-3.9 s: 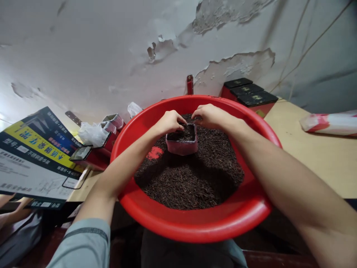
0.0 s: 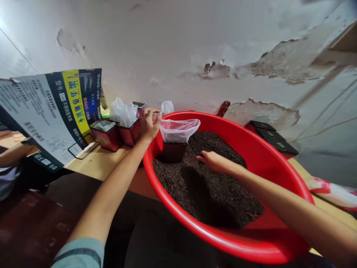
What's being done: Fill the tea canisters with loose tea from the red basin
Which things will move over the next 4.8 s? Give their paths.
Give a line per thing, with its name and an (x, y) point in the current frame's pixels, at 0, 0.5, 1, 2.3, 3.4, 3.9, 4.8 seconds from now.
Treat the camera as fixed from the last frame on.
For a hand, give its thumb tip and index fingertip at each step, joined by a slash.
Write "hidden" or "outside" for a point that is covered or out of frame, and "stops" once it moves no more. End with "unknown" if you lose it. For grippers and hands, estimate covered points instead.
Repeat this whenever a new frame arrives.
red tea canister: (175, 150) (175, 150) (175, 150) (175, 150) (175, 152) (193, 168) (219, 161)
clear plastic liner bag: (178, 130) (180, 130) (181, 129) (180, 131) (189, 140) (213, 176) (221, 153)
left hand: (162, 115)/(162, 114) (170, 130)/(169, 131) (169, 129)/(168, 129) (177, 133)/(182, 131) (180, 149)/(193, 130) (195, 155)/(211, 154) (210, 155)/(223, 140)
right hand: (195, 158)/(205, 158) (170, 117)/(175, 113) (164, 106)/(168, 107) (168, 136)/(170, 131) (190, 138)/(189, 133) (189, 180)/(184, 176) (231, 143)/(222, 135)

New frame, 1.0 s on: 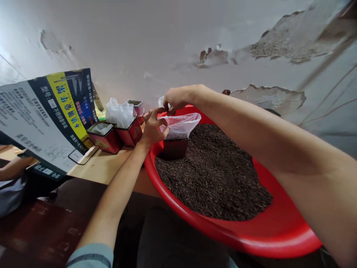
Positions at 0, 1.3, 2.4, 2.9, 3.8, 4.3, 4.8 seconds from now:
red tea canister: (175, 147) (175, 147) (176, 149) (196, 165) (222, 154) (224, 163) (209, 153)
clear plastic liner bag: (180, 126) (179, 128) (190, 135) (217, 171) (224, 145) (228, 125) (213, 140)
left hand: (167, 127)/(167, 127) (176, 130)/(181, 127) (181, 147)/(192, 125) (197, 151)/(213, 148) (212, 149)/(224, 132) (230, 135)/(225, 116) (205, 159)/(215, 130)
right hand: (160, 104)/(164, 104) (168, 133)/(169, 128) (191, 134)/(188, 128) (192, 177)/(187, 174) (234, 135)/(223, 127) (222, 118)/(210, 108) (213, 124)/(211, 122)

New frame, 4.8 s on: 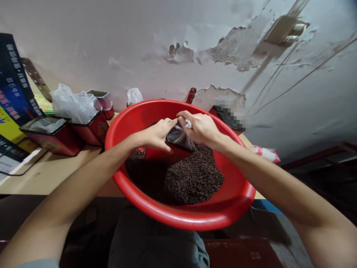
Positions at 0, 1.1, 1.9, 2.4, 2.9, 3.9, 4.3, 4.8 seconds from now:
red tea canister: (176, 147) (156, 153) (156, 149) (156, 150) (156, 150) (162, 153) stops
black canister lid: hidden hidden hidden (152, 124) (166, 133) (166, 140) stops
clear plastic liner bag: (181, 135) (164, 136) (157, 133) (163, 134) hidden hidden hidden hidden
left hand: (173, 153)/(182, 125) (162, 146)/(167, 138) unknown
right hand: (179, 120)/(178, 117) (167, 148)/(162, 141) (168, 144)/(163, 142) (168, 143)/(163, 141) (172, 142)/(174, 126) (173, 138)/(165, 128) stops

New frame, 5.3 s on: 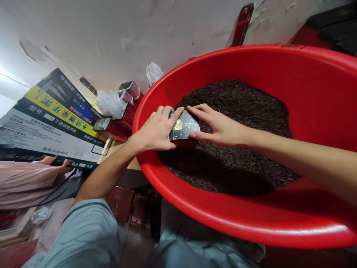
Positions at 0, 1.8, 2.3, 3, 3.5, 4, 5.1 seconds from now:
red tea canister: (184, 140) (202, 104) (195, 105) outside outside outside outside
black canister lid: (184, 126) (155, 125) (145, 130) outside outside outside outside
red tea canister: (110, 129) (110, 129) (110, 129) (110, 129) (110, 129) (110, 129) (59, 145)
clear plastic liner bag: (103, 124) (103, 124) (103, 124) (103, 124) (103, 124) (103, 124) (63, 140)
left hand: (175, 144)/(186, 108) (172, 137)/(99, 28) unknown
right hand: (189, 137)/(180, 108) (213, 128)/(195, 110) (215, 134)/(187, 98) outside outside unknown

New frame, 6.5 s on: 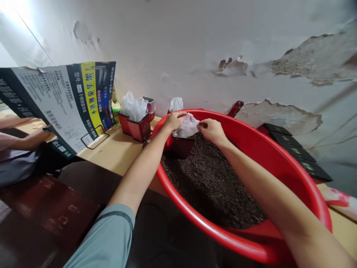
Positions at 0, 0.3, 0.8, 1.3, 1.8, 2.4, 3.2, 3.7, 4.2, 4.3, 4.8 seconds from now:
red tea canister: (182, 144) (182, 144) (182, 144) (182, 144) (182, 145) (182, 144) (181, 144) (181, 144) (184, 144) (183, 142) (190, 150)
clear plastic liner bag: (187, 126) (190, 125) (191, 130) (188, 127) (183, 133) (183, 136) (182, 138) (181, 141) (184, 141) (184, 140) (190, 148)
left hand: (181, 119)/(186, 116) (182, 113)/(179, 118) (181, 126)/(185, 126) (172, 122)/(177, 118) unknown
right hand: (198, 127)/(195, 126) (206, 119)/(203, 124) (200, 131)/(193, 129) (204, 125)/(198, 125) (192, 142)/(188, 129) (184, 145)/(184, 139) (188, 150)/(187, 142) (189, 151)/(187, 150) (193, 155)/(192, 151) (202, 144)/(198, 142) (204, 144)/(200, 138)

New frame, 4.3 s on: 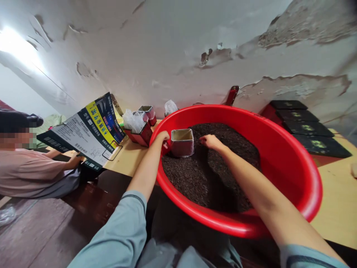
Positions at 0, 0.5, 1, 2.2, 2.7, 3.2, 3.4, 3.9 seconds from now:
red tea canister: (182, 143) (186, 150) (181, 147) (182, 143) stops
clear plastic liner bag: (182, 141) (186, 148) (181, 144) (183, 141) stops
left hand: (174, 136)/(171, 139) (178, 146)/(175, 143) (175, 137)/(174, 136) (170, 119)/(171, 121) (167, 120)/(168, 122) (168, 119)/(170, 121) stops
right hand: (199, 141)/(196, 140) (196, 144)/(192, 138) (181, 137)/(177, 139) (214, 144)/(212, 138) (177, 131)/(174, 125) (173, 132)/(175, 130) (175, 128)/(180, 128) (208, 134)/(216, 128)

